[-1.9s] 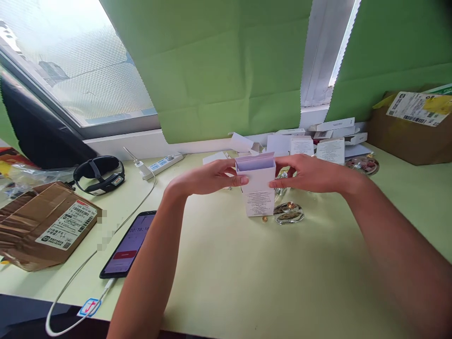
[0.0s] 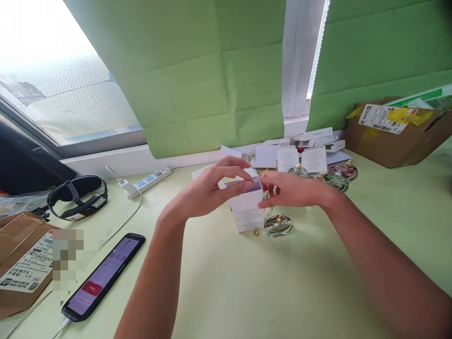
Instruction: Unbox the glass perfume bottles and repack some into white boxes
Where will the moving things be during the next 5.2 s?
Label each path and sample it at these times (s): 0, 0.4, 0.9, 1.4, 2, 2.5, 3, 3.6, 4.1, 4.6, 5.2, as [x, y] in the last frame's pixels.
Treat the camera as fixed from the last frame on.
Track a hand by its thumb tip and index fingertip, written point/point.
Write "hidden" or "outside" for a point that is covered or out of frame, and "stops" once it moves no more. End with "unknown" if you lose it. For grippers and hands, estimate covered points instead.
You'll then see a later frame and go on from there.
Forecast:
white and lavender box liner: [245, 196] [245, 197] [245, 202] stops
left hand: [249, 185]/[255, 187] [246, 193]/[260, 186] [247, 199]/[262, 189] [248, 203]/[260, 182] [248, 208]/[260, 188] [249, 210]/[259, 189] [249, 211]/[258, 190] [249, 210]/[257, 189] [242, 206]/[251, 188] [238, 201]/[249, 190] [238, 200]/[241, 206]
right hand: [260, 208]/[258, 200] [262, 211]/[263, 204] [258, 203]/[262, 206] [257, 208]/[254, 207] [256, 212]/[251, 206] [253, 212]/[252, 212] [253, 212]/[251, 210] [252, 210]/[250, 207] [253, 208]/[250, 205] [248, 196]/[253, 184] [250, 197]/[249, 193]

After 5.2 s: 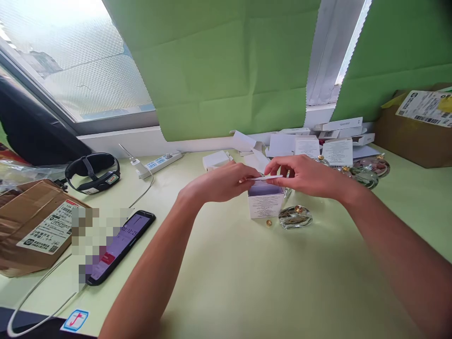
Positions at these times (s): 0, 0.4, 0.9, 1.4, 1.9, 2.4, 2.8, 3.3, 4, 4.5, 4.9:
white perfume box with printed text: [266, 203] [266, 204] [266, 204] [262, 204] [247, 194] stops
white and lavender box liner: [266, 189] [266, 189] [266, 189] [262, 188] [247, 179] stops
small gold collar ring: [269, 222] [269, 222] [269, 222] [269, 222] [269, 222] [269, 222] [269, 222] hidden hidden [283, 218] [287, 225]
left hand: [256, 183]/[258, 191] [254, 184]/[247, 194] [252, 192]/[256, 191] [245, 188]/[254, 186] [237, 179]/[243, 178] [244, 176]/[249, 169] [276, 188]/[275, 194] [271, 229]/[274, 216] [271, 210]/[271, 211] [279, 214]/[285, 217] [286, 220]/[291, 226]
right hand: [269, 181]/[267, 179] [269, 180]/[265, 179] [268, 179]/[263, 178] [265, 178]/[260, 174] [282, 171]/[277, 168] [297, 173]/[292, 170] [312, 176]/[309, 180] [311, 205]/[299, 201] [304, 232]/[290, 209] [300, 228]/[293, 217] [298, 230]/[290, 224]

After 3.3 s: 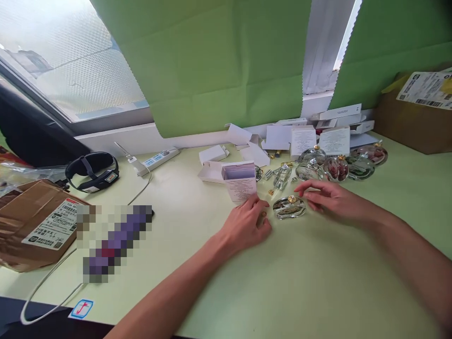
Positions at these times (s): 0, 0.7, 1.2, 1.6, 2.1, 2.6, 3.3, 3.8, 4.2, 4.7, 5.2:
round glass perfume bottle: [289, 208] [283, 213] [280, 211] [280, 211] [280, 211] [280, 211] [279, 212] [279, 212] [281, 212] [274, 206] [274, 206]
small gold collar ring: hidden hidden [273, 209] [276, 215] [279, 219] [295, 196] [284, 202] [284, 202] [286, 203] [278, 198] hidden
left hand: [265, 220]/[268, 208] [263, 202]/[265, 203] [269, 205]/[276, 208] [276, 211]/[282, 217] [278, 214]/[283, 219] [274, 209]/[274, 202] [278, 221]/[277, 203] [278, 221]/[278, 203] [278, 221]/[277, 203] [270, 214]/[268, 191] [269, 214]/[276, 191]
right hand: [304, 196]/[293, 192] [296, 222]/[283, 200] [290, 218]/[282, 208] [288, 220]/[279, 214] [290, 221]/[280, 214] [297, 206]/[293, 198] [289, 208]/[285, 201] [288, 207]/[283, 201] [291, 220]/[283, 189] [286, 213]/[277, 194] [284, 213]/[274, 197]

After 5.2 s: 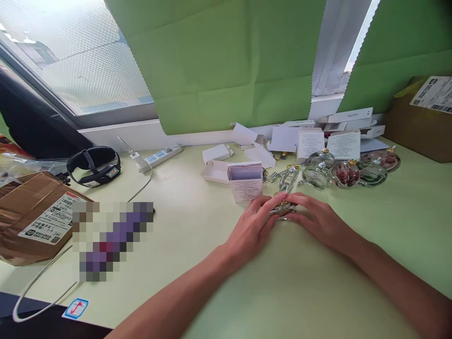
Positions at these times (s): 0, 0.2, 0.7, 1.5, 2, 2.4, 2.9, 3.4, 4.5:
round glass perfume bottle: [284, 210] [284, 210] [284, 211] [301, 195] [293, 205] [290, 210] [290, 210] [288, 211] [283, 210]
small gold collar ring: hidden hidden hidden [305, 183] [291, 194] [286, 197] [285, 199] [282, 199] hidden
gold perfume cap: hidden hidden hidden hidden hidden hidden hidden [296, 127] [300, 188]
left hand: [276, 218]/[285, 194] [276, 217]/[287, 194] [275, 217]/[286, 196] [268, 216]/[273, 199] [280, 177]/[283, 174] [269, 167]/[279, 163] [289, 173]/[287, 169] [295, 138]/[290, 138] [295, 186]/[298, 186]
right hand: [292, 217]/[282, 200] [291, 215]/[281, 200] [291, 216]/[280, 202] [310, 198]/[304, 176] [302, 207]/[289, 190] [297, 211]/[282, 194] [294, 211]/[281, 190] [292, 213]/[286, 182] [301, 203]/[298, 183]

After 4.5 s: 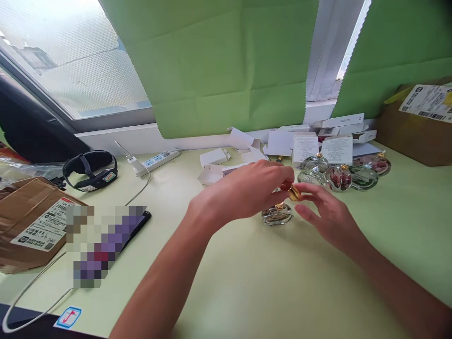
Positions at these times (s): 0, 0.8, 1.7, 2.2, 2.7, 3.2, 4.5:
gold perfume cap: [294, 193] [281, 193] [279, 202] [278, 204] [278, 204] [281, 197] hidden
left hand: [288, 192]/[291, 191] [283, 186]/[281, 188] [287, 187]/[279, 194] [277, 187]/[281, 190] [279, 192]/[283, 196] [288, 208]/[283, 201] [278, 198]/[289, 203]
right hand: [295, 207]/[292, 188] [283, 221]/[278, 199] [283, 226]/[285, 188] [285, 228]/[279, 196] [285, 228]/[279, 196] [285, 224]/[287, 189] [281, 216]/[277, 201]

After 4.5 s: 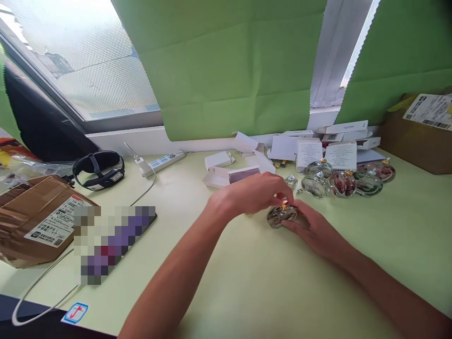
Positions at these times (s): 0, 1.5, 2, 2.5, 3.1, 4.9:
gold perfume cap: hidden [250, 213] [261, 202] [274, 189] [284, 199] hidden
left hand: [283, 202]/[293, 207] [261, 206]/[264, 200] unknown

